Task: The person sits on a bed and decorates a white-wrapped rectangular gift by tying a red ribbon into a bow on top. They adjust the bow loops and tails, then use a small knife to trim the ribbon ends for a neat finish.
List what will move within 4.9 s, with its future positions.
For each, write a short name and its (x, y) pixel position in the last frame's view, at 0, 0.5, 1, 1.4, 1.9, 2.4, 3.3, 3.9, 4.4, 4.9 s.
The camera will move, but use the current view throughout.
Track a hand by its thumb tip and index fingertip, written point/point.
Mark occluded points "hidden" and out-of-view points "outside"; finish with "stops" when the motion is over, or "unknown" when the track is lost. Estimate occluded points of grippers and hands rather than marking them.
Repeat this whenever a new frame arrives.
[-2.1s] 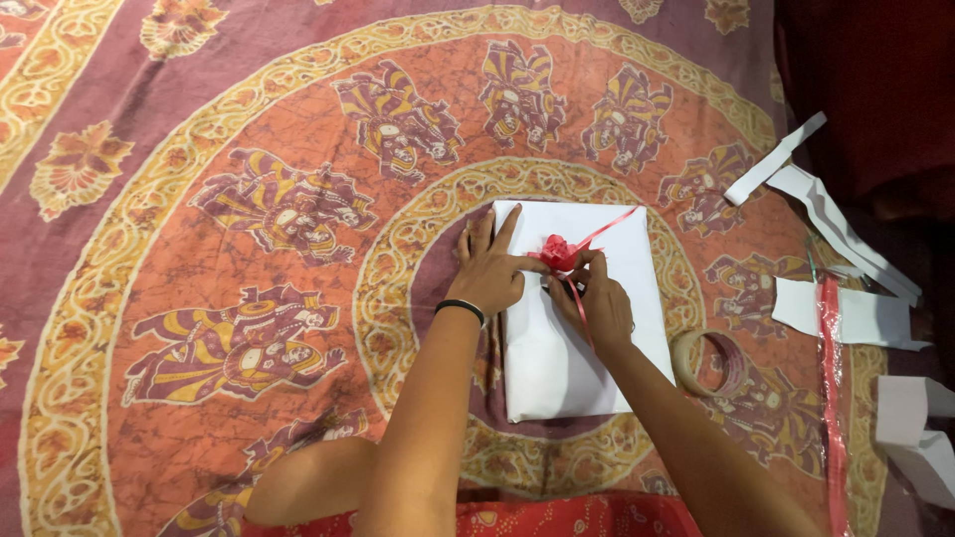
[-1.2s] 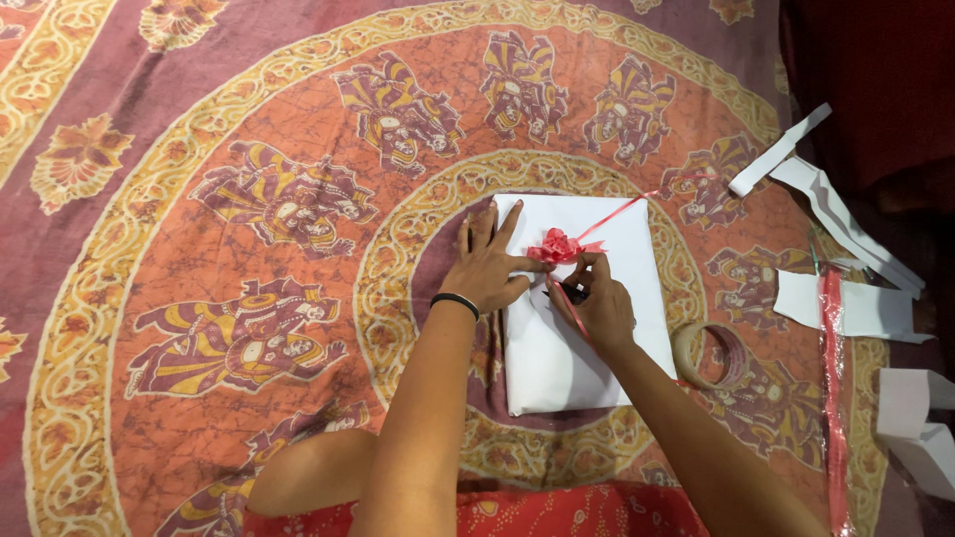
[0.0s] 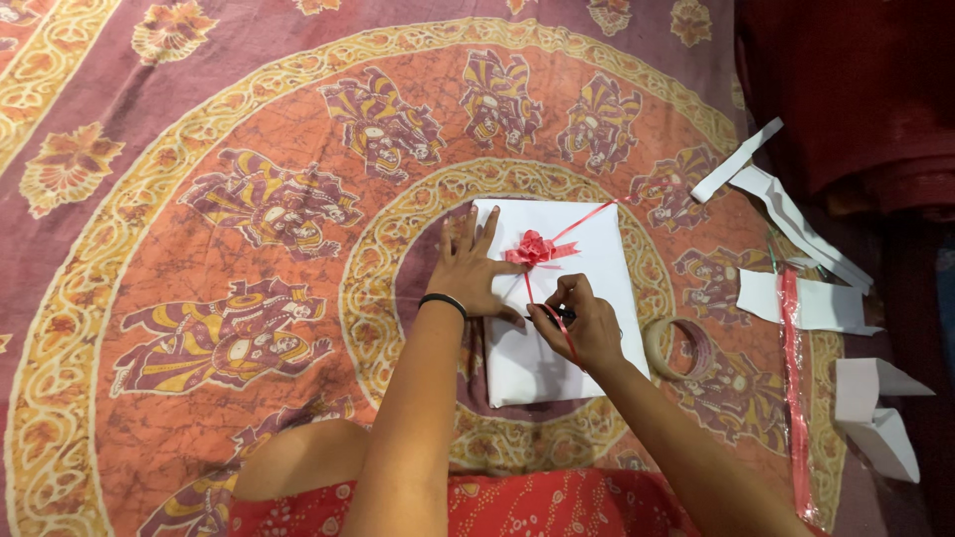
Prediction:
small blue-handled snips: (561, 315) (568, 334) (586, 345) (604, 349) (644, 364) (664, 363) (709, 380) (674, 346) (658, 330) (658, 287)
left hand: (520, 332)/(524, 269) (513, 329)/(518, 272) (511, 326)/(520, 265) (511, 324)/(521, 263) (511, 321)/(517, 265) (510, 319)/(515, 263) (510, 318)/(513, 262) (502, 317)/(518, 288) (547, 313)/(547, 270) (554, 299)/(551, 296)
right hand: (531, 309)/(560, 292) (539, 326)/(569, 305) (556, 331)/(589, 320) (572, 337)/(611, 319) (609, 357)/(649, 329) (625, 349)/(671, 332) (665, 359)/(733, 340) outside (636, 330)/(645, 319) (652, 297)/(670, 275)

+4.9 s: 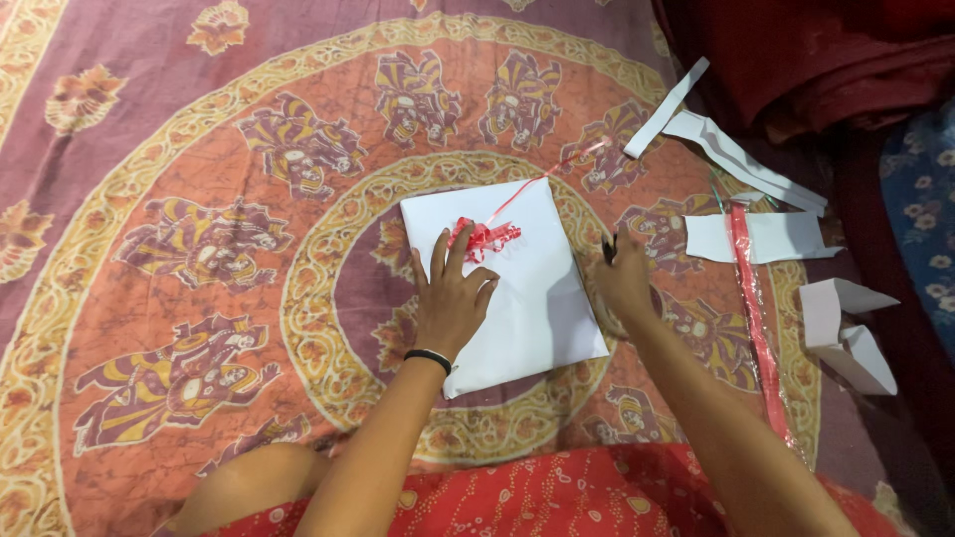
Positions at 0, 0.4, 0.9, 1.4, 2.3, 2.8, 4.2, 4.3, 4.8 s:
white-wrapped rectangular gift: (500, 285) (500, 285) (500, 285) (459, 288) (428, 265) (433, 244) stops
red ribbon bow: (476, 239) (476, 239) (469, 239) (471, 233) (460, 222) (480, 219) (480, 211) stops
small blue-handled snips: (609, 251) (641, 251) (583, 252) (569, 311) (543, 246) (553, 292) (547, 237) stops
left hand: (495, 286)/(492, 283) (500, 280)/(500, 278) (460, 297)/(414, 264) (432, 203)/(413, 221) (460, 348)/(443, 249) (416, 324)/(435, 242) (537, 282)/(556, 286) (539, 282)/(558, 286) (541, 288)/(558, 294)
right hand: (604, 262)/(619, 237) (625, 255)/(641, 235) (568, 246)/(573, 245) (542, 314)/(549, 321) (518, 248)/(535, 251) (531, 300)/(553, 309) (512, 246)/(510, 234) (509, 244)/(508, 235) (508, 238)/(514, 231)

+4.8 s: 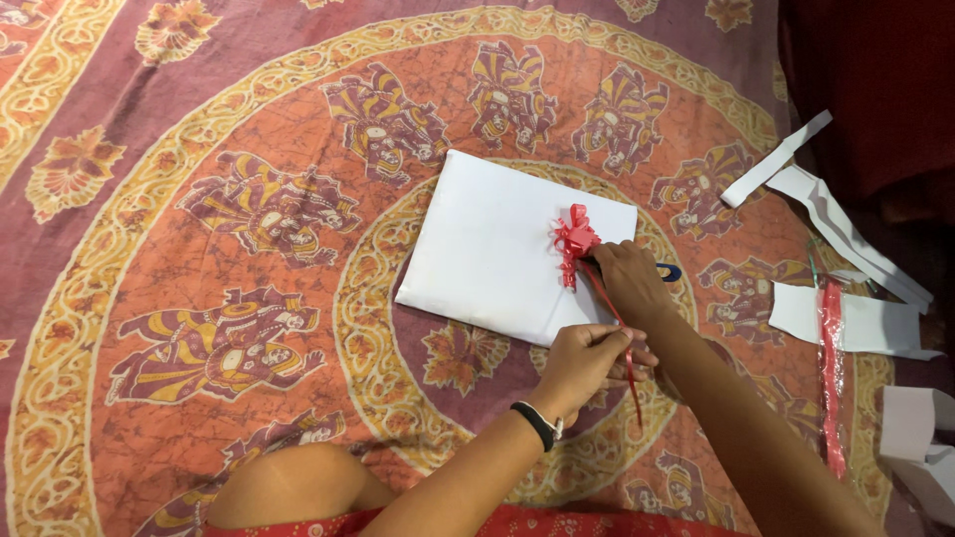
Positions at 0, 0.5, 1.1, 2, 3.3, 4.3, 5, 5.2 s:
small blue-handled snips: (631, 270) (637, 274) (640, 270) (639, 272) (686, 361) (833, 453) outside outside
left hand: (625, 333)/(641, 342) (607, 332)/(600, 350) (558, 287)/(584, 254) (580, 309)/(575, 261) (570, 308)/(559, 269) (571, 302)/(559, 268) (569, 303)/(562, 258) (568, 303)/(561, 259)
right hand: (588, 266)/(595, 260) (583, 265)/(593, 265) (587, 269)/(587, 264) (582, 275)/(587, 266) (604, 328)/(607, 329) (675, 359)/(678, 356) (751, 386)/(751, 384) (767, 396)/(763, 391)

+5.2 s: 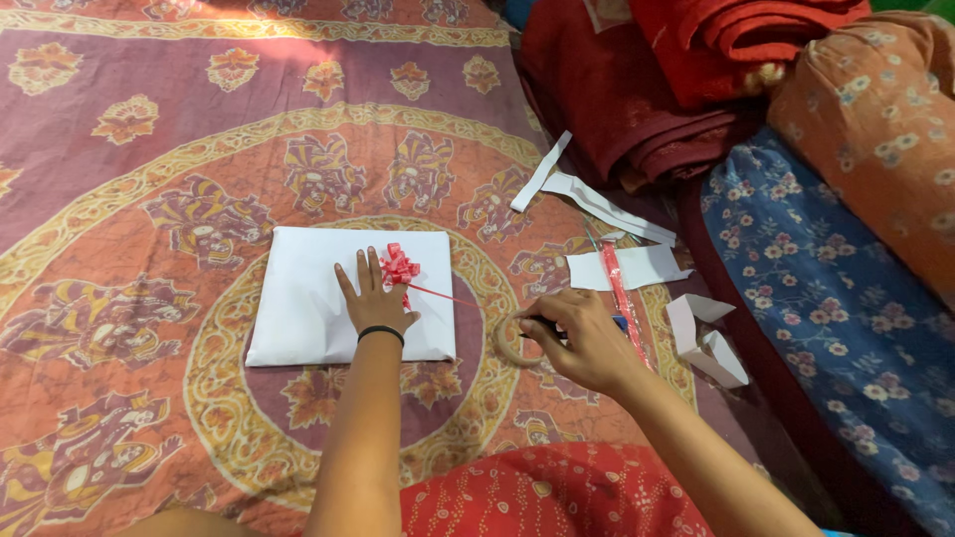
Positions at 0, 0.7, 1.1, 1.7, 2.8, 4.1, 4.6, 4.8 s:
white-wrapped rectangular gift: (354, 294) (354, 294) (362, 300) (397, 309) (436, 324) stops
red ribbon bow: (397, 267) (399, 260) (401, 273) (420, 266) (443, 271) stops
small blue-handled snips: (569, 325) (618, 323) (519, 324) (541, 314) stops
roll of clear tape: (521, 340) (521, 340) (521, 340) (540, 342) (443, 436) (487, 520) (512, 512) (509, 498)
left hand: (417, 318)/(401, 283) (397, 323)/(393, 274) (324, 354)/(253, 332) (367, 369)/(294, 367) (460, 436)/(467, 379) (479, 429)/(423, 380) (521, 384)/(512, 362) (519, 366)/(504, 357)
right hand: (525, 324)/(526, 324) (606, 265)/(596, 264) (520, 323)/(508, 284) (514, 348)/(563, 302) (470, 429)/(472, 383) (508, 403)/(508, 386) (545, 400)/(533, 376) (553, 382)/(539, 350)

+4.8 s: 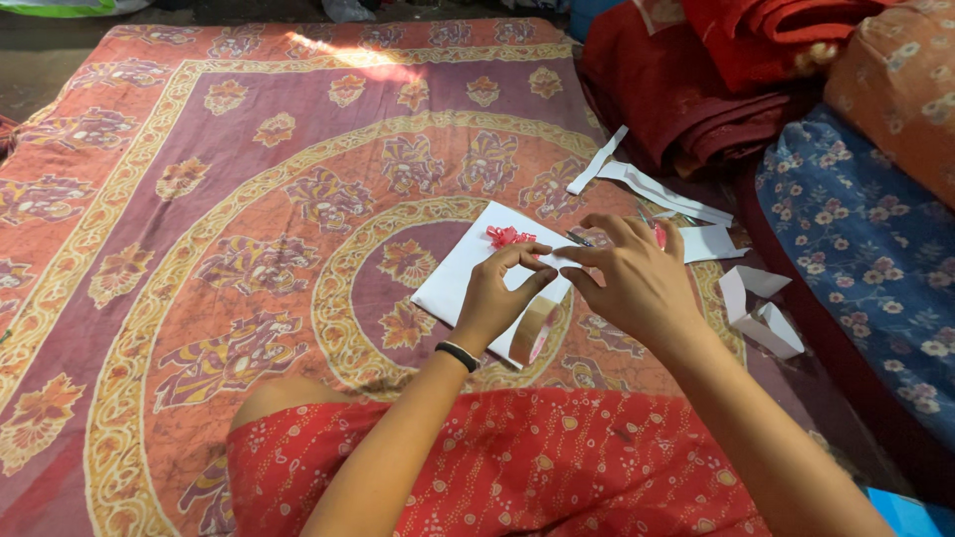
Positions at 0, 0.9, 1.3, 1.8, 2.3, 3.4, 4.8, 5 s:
small blue-handled snips: (582, 242) (588, 262) (607, 283) (603, 294) (601, 290) (611, 316) (588, 310) (582, 313)
roll of clear tape: (534, 331) (498, 300) (502, 310) (533, 331) (538, 340) (546, 314) (619, 321) (619, 321)
left hand: (552, 276)/(542, 273) (519, 280)/(512, 249) (518, 290)/(519, 251) (561, 303)/(567, 250) (569, 308)/(579, 252) (556, 271)/(487, 184) (564, 332)/(566, 297) (561, 336)/(565, 301)
right hand: (575, 280)/(565, 259) (603, 280)/(599, 255) (596, 263)/(596, 284) (592, 292)/(622, 318) (587, 280)/(630, 311) (571, 340)/(579, 326) (594, 305)/(633, 342) (585, 310)/(624, 342)

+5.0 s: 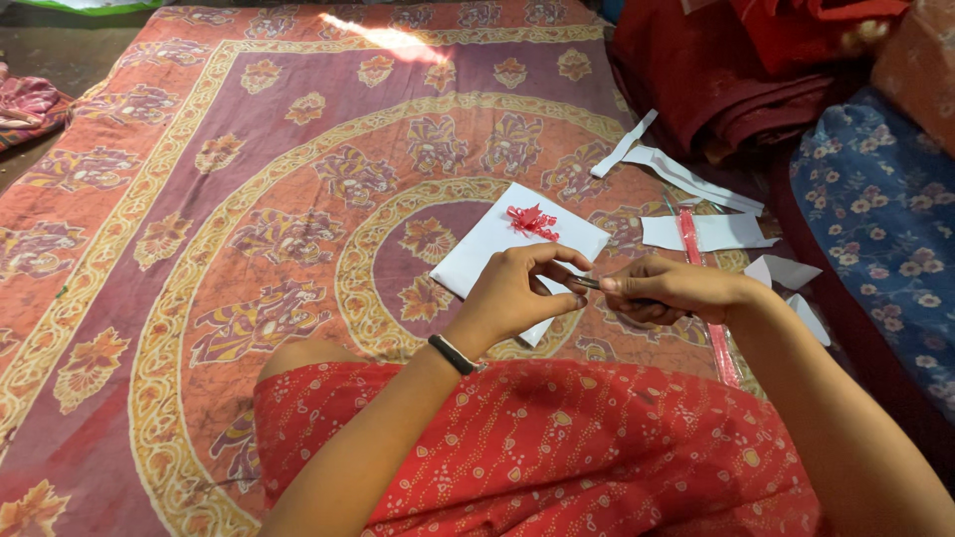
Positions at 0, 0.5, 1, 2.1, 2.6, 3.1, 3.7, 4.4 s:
white-wrapped rectangular gift: (521, 258) (521, 258) (521, 258) (521, 258) (521, 258) (526, 254) (543, 269) (543, 269)
small blue-handled snips: (603, 285) (601, 288) (597, 291) (615, 330) (651, 298) (678, 314) stops
left hand: (580, 302)/(585, 269) (579, 305)/(582, 270) (575, 309)/(579, 273) (563, 338)/(573, 288) (488, 274)/(460, 221) (455, 266)/(406, 238) (477, 266)/(435, 234) (481, 269)/(442, 241)
right hand: (605, 281)/(643, 314) (601, 284)/(636, 313) (596, 287)/(633, 314) (600, 329)/(634, 345) (629, 321)/(656, 286) (527, 342)/(514, 304) (579, 255)/(579, 249) (556, 241)/(564, 224)

